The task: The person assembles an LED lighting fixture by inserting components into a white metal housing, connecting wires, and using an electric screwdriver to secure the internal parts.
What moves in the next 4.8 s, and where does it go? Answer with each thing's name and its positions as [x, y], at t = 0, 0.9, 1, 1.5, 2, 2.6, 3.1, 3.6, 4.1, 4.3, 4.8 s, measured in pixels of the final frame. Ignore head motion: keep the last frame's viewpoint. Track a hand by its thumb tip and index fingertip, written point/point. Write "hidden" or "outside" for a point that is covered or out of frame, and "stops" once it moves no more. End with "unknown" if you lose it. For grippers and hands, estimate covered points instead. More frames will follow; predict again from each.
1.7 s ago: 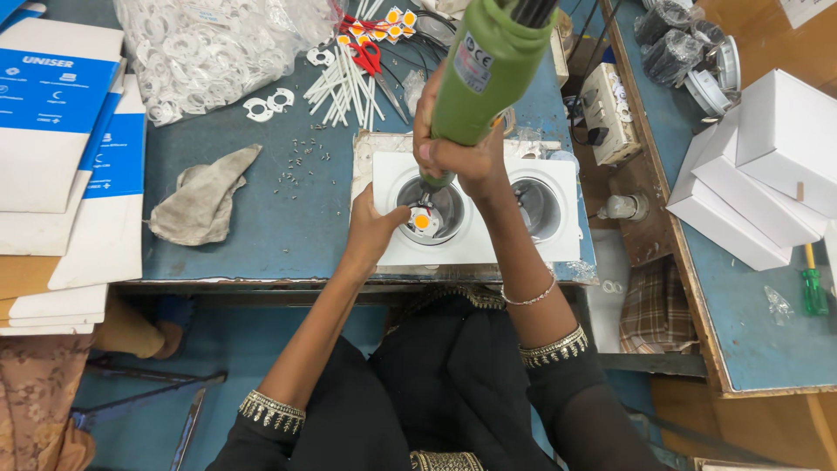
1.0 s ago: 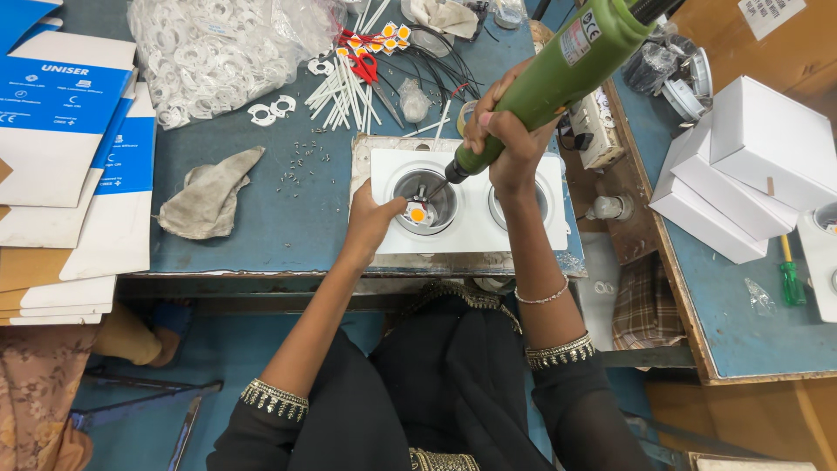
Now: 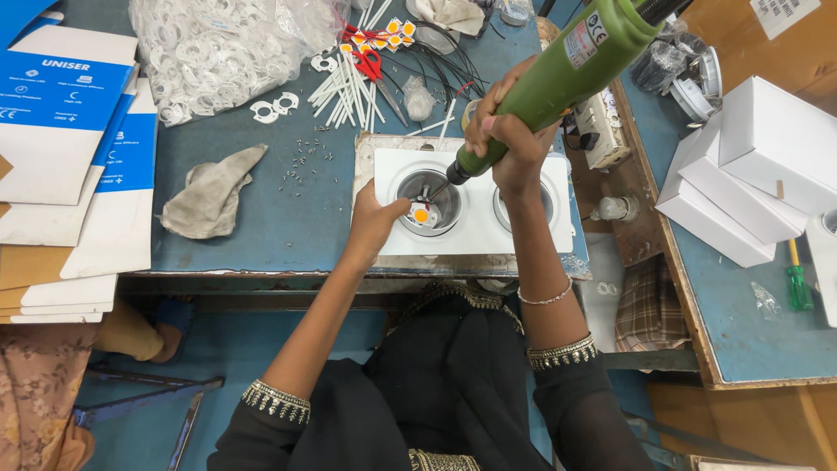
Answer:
green electric screwdriver: [547, 81] [563, 76] [621, 77] outside [683, 64] stops
white two-socket light housing: [472, 201] [472, 203] [474, 203] [471, 203] [477, 216] [473, 231] [466, 217] [454, 172] [426, 207] [426, 210] [433, 203]
left hand: [407, 205]/[405, 182] [408, 206]/[407, 181] [407, 203]/[405, 181] [412, 205]/[406, 194] [421, 222]/[413, 202] [389, 245]/[375, 191] [412, 236]/[396, 200] [435, 247]/[420, 228] [310, 191]/[328, 166] [351, 204]/[323, 164] [485, 193]/[460, 145]
right hand: [491, 122]/[507, 91] [524, 68]/[535, 48] [591, 44]/[598, 27] [746, 125]/[753, 114] [569, 208]/[572, 201] [555, 250]/[551, 241] [561, 247]/[557, 235] [538, 215]/[531, 216] [506, 217]/[501, 214] [504, 217]/[504, 212] [675, 30]/[664, 8]

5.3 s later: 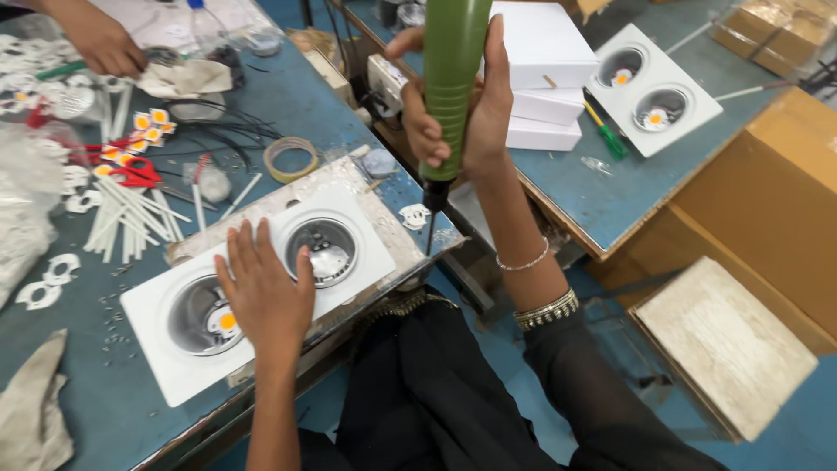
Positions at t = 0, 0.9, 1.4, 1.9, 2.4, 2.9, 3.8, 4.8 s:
green electric screwdriver: [451, 72] [282, 137] [273, 139] [292, 132] [278, 126] [272, 121] [264, 116] [269, 106]
left hand: [304, 252]/[260, 222] [302, 263]/[263, 219] [303, 263]/[262, 219] [305, 266]/[264, 222] [307, 266]/[266, 225] [309, 266]/[268, 225] [308, 264]/[269, 225] [303, 258]/[300, 238]
right hand: [508, 33]/[401, 67] [346, 108]/[300, 120] [346, 111]/[302, 122] [280, 138]/[298, 144] [268, 142]/[284, 142] [266, 150]/[278, 154] [259, 150]/[271, 142] [261, 145]/[272, 129]

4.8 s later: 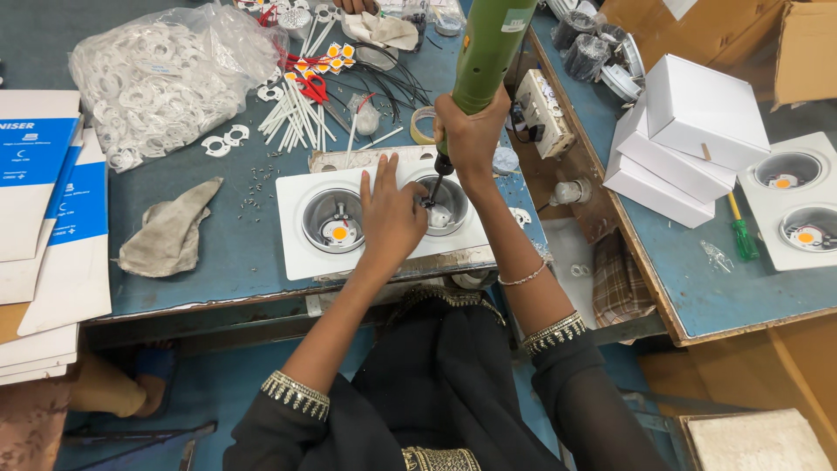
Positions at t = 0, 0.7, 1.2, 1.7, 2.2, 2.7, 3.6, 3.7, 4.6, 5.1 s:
green electric screwdriver: [484, 63] [522, 62] [504, 69] [491, 68] [484, 64] [491, 62] [531, 65] [515, 66] [488, 68] [448, 72]
left hand: [416, 209]/[421, 192] [424, 195]/[423, 194] [414, 196]/[426, 197] [416, 196]/[427, 195] [414, 204]/[420, 206] [423, 198]/[423, 190] [423, 192]/[423, 188] [416, 189]/[419, 183] [412, 185]/[412, 177] [412, 192]/[412, 181]
right hand: [443, 97]/[458, 87] [475, 93]/[485, 93] [460, 95]/[464, 104] [449, 98]/[461, 93] [443, 98]/[458, 86] [451, 92]/[465, 86] [480, 94]/[485, 100] [465, 95]/[469, 102] [445, 99]/[447, 109] [414, 103]/[429, 79]

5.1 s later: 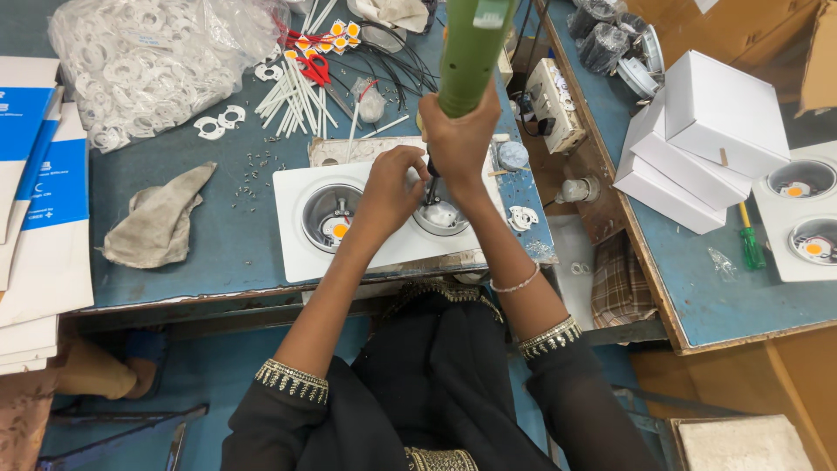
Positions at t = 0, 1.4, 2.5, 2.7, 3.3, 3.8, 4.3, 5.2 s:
green electric screwdriver: [468, 63] [525, 51] [525, 55] [522, 55] [511, 48] [510, 44] stops
right hand: [430, 96]/[447, 70] [476, 79]/[490, 75] [474, 83]/[482, 92] [469, 85]/[478, 92] [463, 88]/[481, 72] stops

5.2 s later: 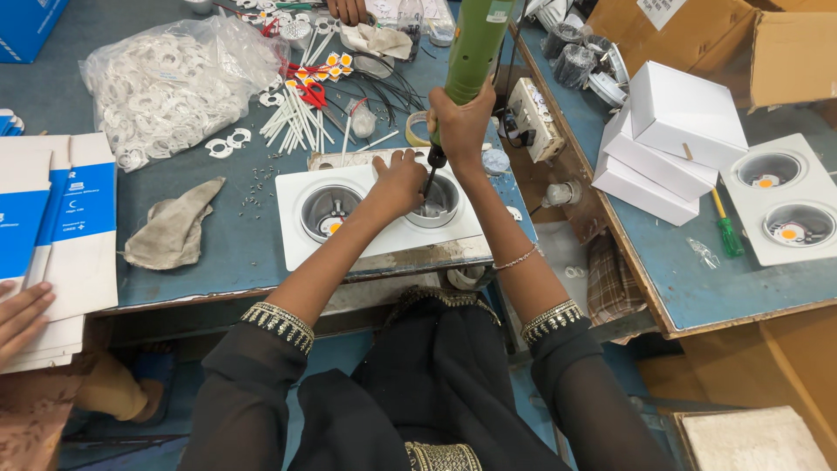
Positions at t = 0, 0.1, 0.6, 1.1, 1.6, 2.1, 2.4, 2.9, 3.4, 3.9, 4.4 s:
green electric screwdriver: [473, 55] [473, 54] [473, 54] [477, 57] [546, 61] [622, 86] [566, 97] stops
small black clip: hidden hidden hidden hidden [425, 182] [443, 214] [447, 236] [439, 246] [440, 246] [490, 282] [519, 207]
left hand: [417, 201]/[417, 187] [416, 199]/[416, 187] [415, 200]/[416, 190] [425, 192]/[417, 184] [426, 176]/[419, 175] [432, 208]/[436, 209] [434, 230]/[439, 229] [429, 241]/[435, 238] [430, 239]/[442, 243] [480, 274]/[490, 277] [494, 278]/[503, 278]
right hand: [435, 90]/[450, 82] [436, 91]/[452, 83] [433, 92]/[448, 82] [441, 93]/[456, 79] [509, 65]/[524, 63] [570, 126]/[572, 110] [506, 225]/[511, 200] [453, 250]/[447, 242] [452, 251]/[447, 242] [504, 283]/[499, 276] [523, 210]/[522, 206]

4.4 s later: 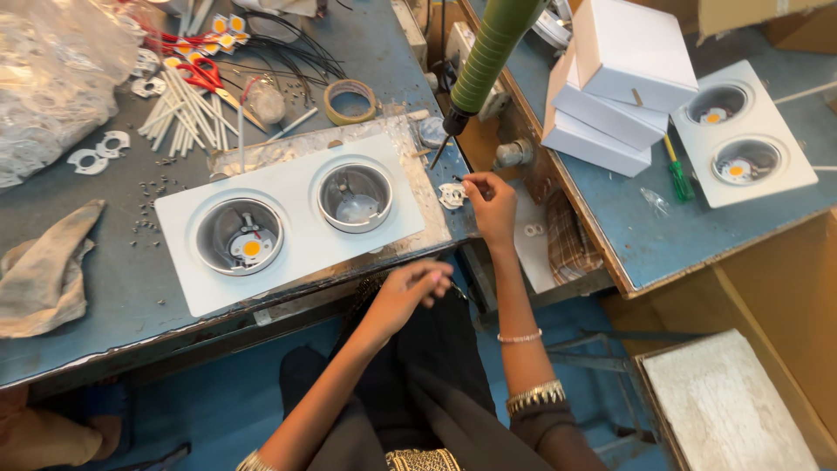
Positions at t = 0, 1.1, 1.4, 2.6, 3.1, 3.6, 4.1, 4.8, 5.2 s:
square LED chip with black wire: hidden hidden hidden [309, 396] [305, 414] [326, 417] [320, 412] [315, 408] [312, 408]
thin paste applicator stick: hidden [439, 144] [439, 144] [459, 156] [449, 139] [447, 142] [441, 140] [439, 131] [451, 132]
left hand: [436, 272]/[449, 267] [251, 43]/[237, 23] [255, 37]/[244, 25] [293, 398]/[300, 387] [301, 408]/[305, 402] [307, 424]/[316, 416] [303, 423]/[311, 412] [300, 417]/[306, 413] [295, 417]/[304, 409]
right hand: [466, 184]/[466, 179] [479, 195]/[477, 195] [478, 193]/[476, 193] [461, 167]/[473, 150] [458, 150]/[460, 137] [456, 129]/[450, 124] [447, 133]/[449, 132] [447, 128]/[447, 126] [455, 132]/[452, 129]

